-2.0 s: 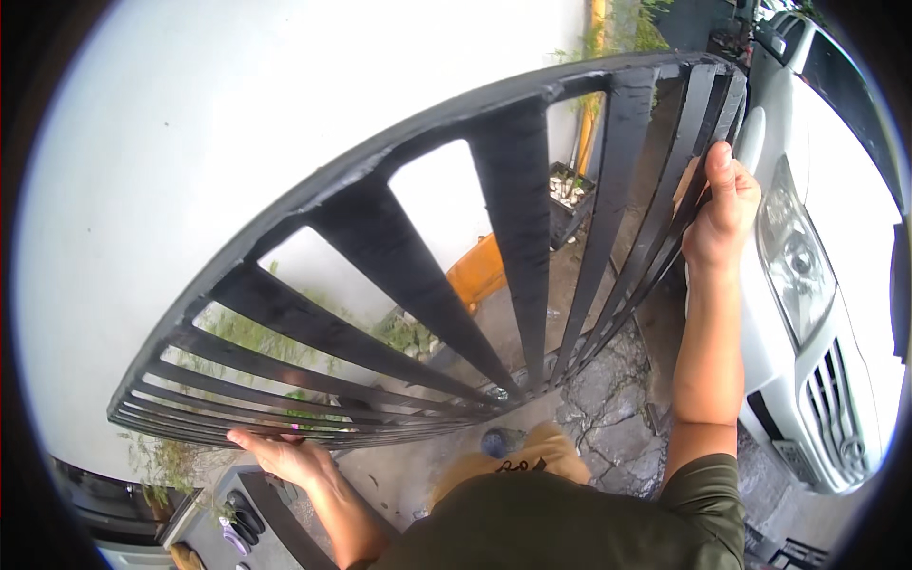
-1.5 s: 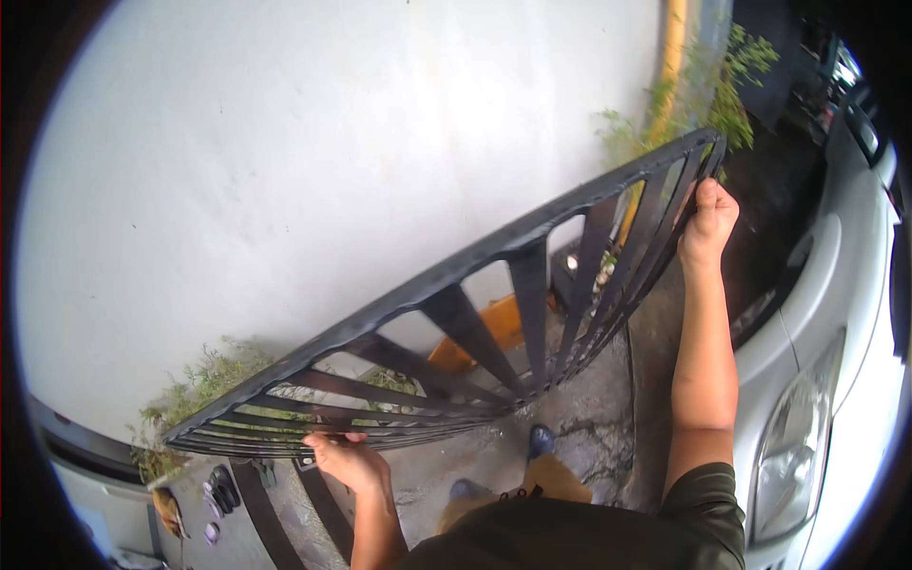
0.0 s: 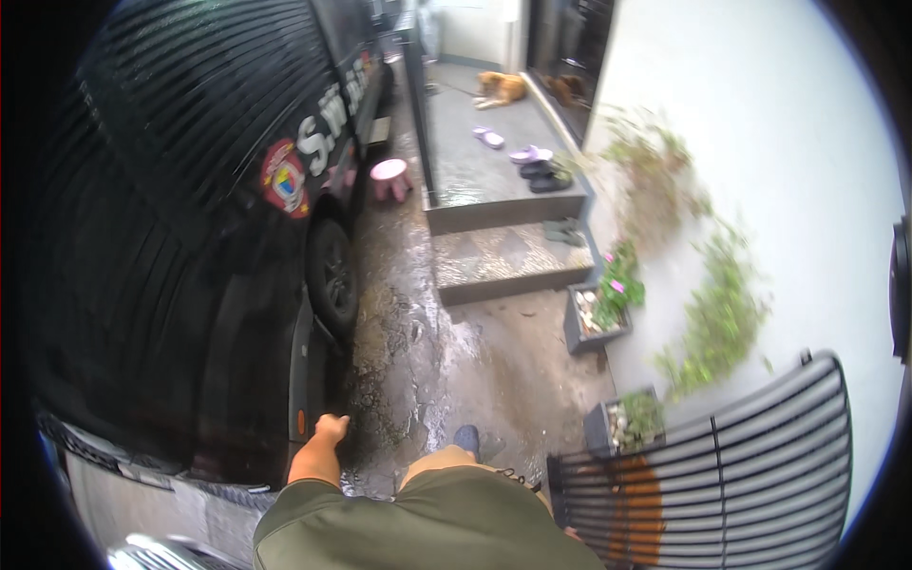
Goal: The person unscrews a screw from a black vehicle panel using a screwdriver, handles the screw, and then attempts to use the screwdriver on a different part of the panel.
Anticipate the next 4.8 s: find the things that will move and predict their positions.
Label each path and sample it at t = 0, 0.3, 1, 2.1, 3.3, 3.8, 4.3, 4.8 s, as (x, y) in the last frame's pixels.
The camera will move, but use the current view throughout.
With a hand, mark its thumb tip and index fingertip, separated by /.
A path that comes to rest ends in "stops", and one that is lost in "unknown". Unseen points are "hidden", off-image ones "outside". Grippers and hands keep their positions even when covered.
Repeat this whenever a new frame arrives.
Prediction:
small black slatted metal grille: hidden hidden (428, 123) (428, 123) (428, 123) (428, 123) (429, 123) (414, 110)
left hand: (347, 420)/(338, 426) (453, 437)/(450, 438) (379, 411)/(374, 413) (370, 179)/(369, 182) (382, 144)/(379, 149) (384, 131)/(381, 137) (367, 139)/(366, 145) (373, 126)/(371, 133)
right hand: (568, 523)/(566, 530) (574, 446)/(579, 464) (504, 354)/(501, 367) (403, 170)/(408, 173) (418, 125)/(418, 129) (411, 124)/(415, 127) (428, 128)/(430, 130) (413, 109)/(412, 109)

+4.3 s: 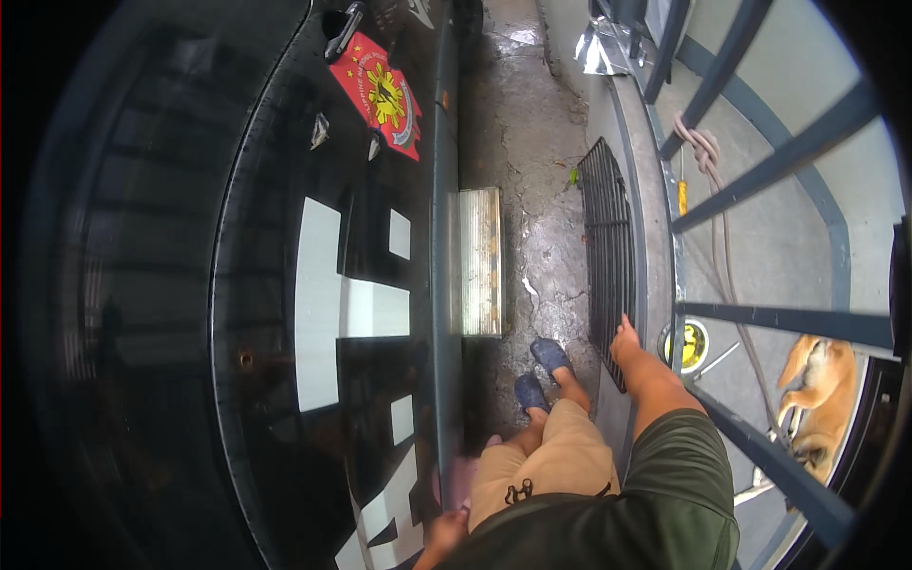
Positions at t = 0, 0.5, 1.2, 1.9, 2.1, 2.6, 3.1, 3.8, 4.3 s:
small black slatted metal grille: (608, 256) (583, 240) (534, 309) (524, 389) (510, 427) outside outside outside outside
left hand: (465, 514)/(463, 518) (475, 491)/(470, 488) (511, 394)/(500, 378) (512, 475)/(497, 474) (496, 513)/(485, 520) outside outside unknown
right hand: (616, 355)/(617, 344) (593, 328)/(588, 313) (573, 334)/(587, 288) (537, 390)/(530, 351) (507, 431)/(470, 393) outside outside unknown

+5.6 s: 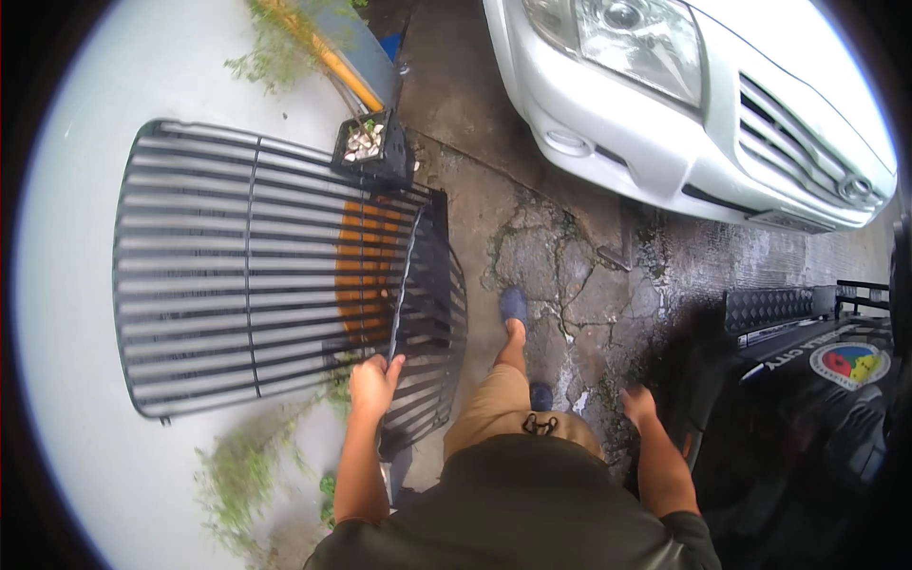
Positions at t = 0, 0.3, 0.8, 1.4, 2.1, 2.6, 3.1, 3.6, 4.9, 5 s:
small black slatted metal grille: (423, 328) (394, 280) (367, 281) (337, 356) (337, 356) (337, 356) (337, 356) (337, 356) hidden hidden
left hand: (401, 362)/(383, 380) (363, 317)/(349, 339) (314, 297)/(304, 314) (431, 250)/(427, 255) (584, 229)/(570, 235) (627, 250)/(613, 246) (626, 300)/(623, 301) (588, 393)/(594, 388) (525, 536)/(534, 534) (540, 526)/(545, 523)
right hand: (621, 393)/(627, 396) (644, 437)/(641, 449) (591, 282)/(595, 287) (602, 358)/(603, 367) (587, 385)/(563, 393) (553, 372)/(536, 373) (533, 376)/(546, 369) (492, 419)/(520, 419) (430, 502)/(437, 504) (428, 512)/(436, 512)

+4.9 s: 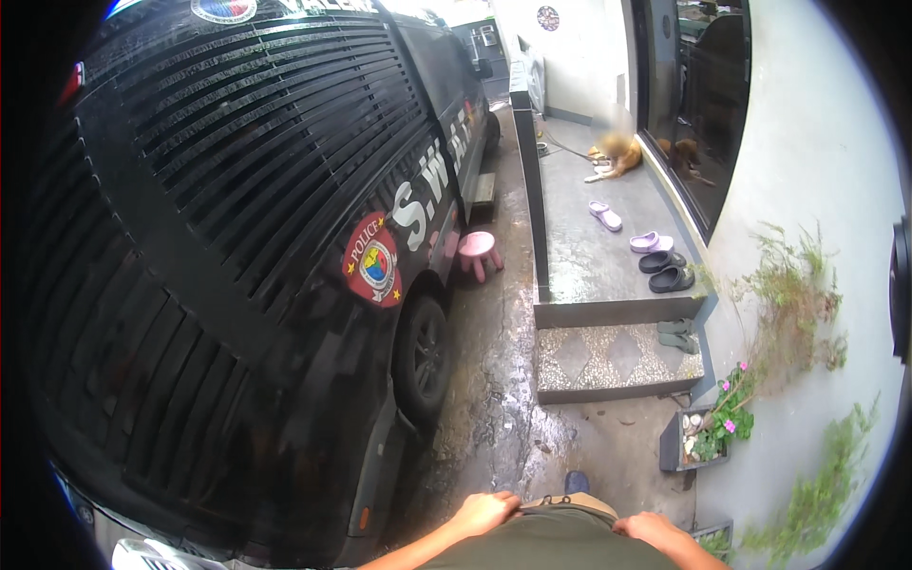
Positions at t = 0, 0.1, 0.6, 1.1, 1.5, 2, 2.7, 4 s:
left hand: (520, 519)/(511, 514) (506, 518)/(501, 512) (457, 513)/(463, 523) (415, 437)/(418, 446) (420, 400)/(423, 408) (439, 283)/(438, 286) (504, 199)/(504, 201) (492, 165)/(491, 170)
right hand: (620, 552)/(617, 535) (625, 536)/(620, 521) (624, 478)/(623, 485) (565, 442)/(564, 446) (541, 395)/(540, 398) (543, 325)/(539, 331) (532, 218)/(534, 223) (492, 128)/(495, 129)

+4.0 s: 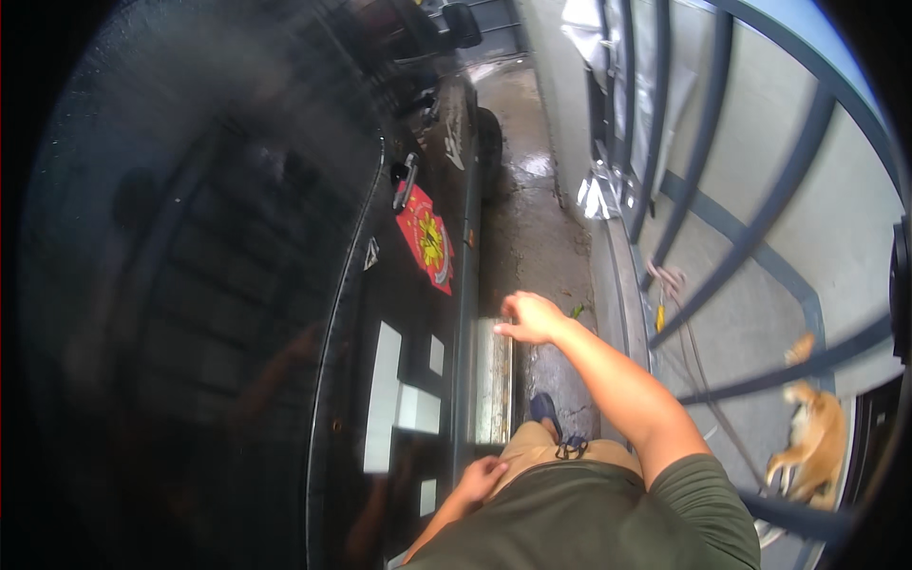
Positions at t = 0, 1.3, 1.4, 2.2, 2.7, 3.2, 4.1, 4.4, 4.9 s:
left hand: (507, 465)/(504, 462) (424, 403)/(403, 400) (431, 410)/(413, 402) (485, 382)/(475, 386) (586, 485)/(592, 489) (498, 455)/(502, 455) (551, 475)/(563, 472) (548, 488)/(557, 486) (522, 408)/(527, 415)
right hand: (499, 330)/(509, 312) (411, 247)/(424, 234) (405, 239)/(426, 230) (408, 187)/(403, 186) (418, 170)/(414, 168) (413, 169)/(411, 168) (422, 159)/(416, 154) (421, 178)/(408, 161) (418, 198)/(413, 182)

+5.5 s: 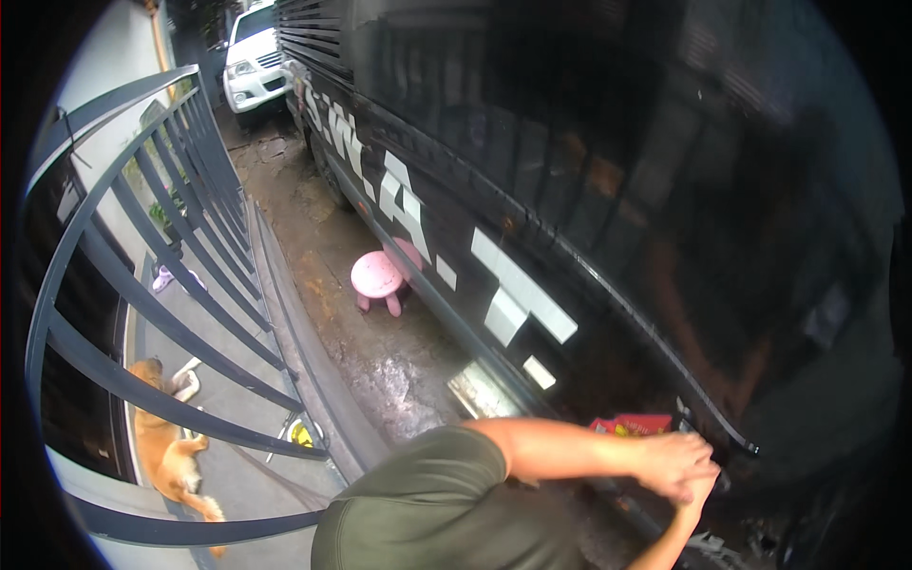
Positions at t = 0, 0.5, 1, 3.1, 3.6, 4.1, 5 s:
left hand: (681, 504)/(713, 467) (689, 499)/(710, 466) (695, 498)/(702, 469) (710, 492)/(718, 457) unknown
right hand: (675, 467)/(685, 461) (673, 452)/(678, 451) (667, 448)/(674, 448) (681, 461)/(690, 448) (701, 454)/(707, 454) (628, 463)/(634, 464) (436, 344)/(444, 359)

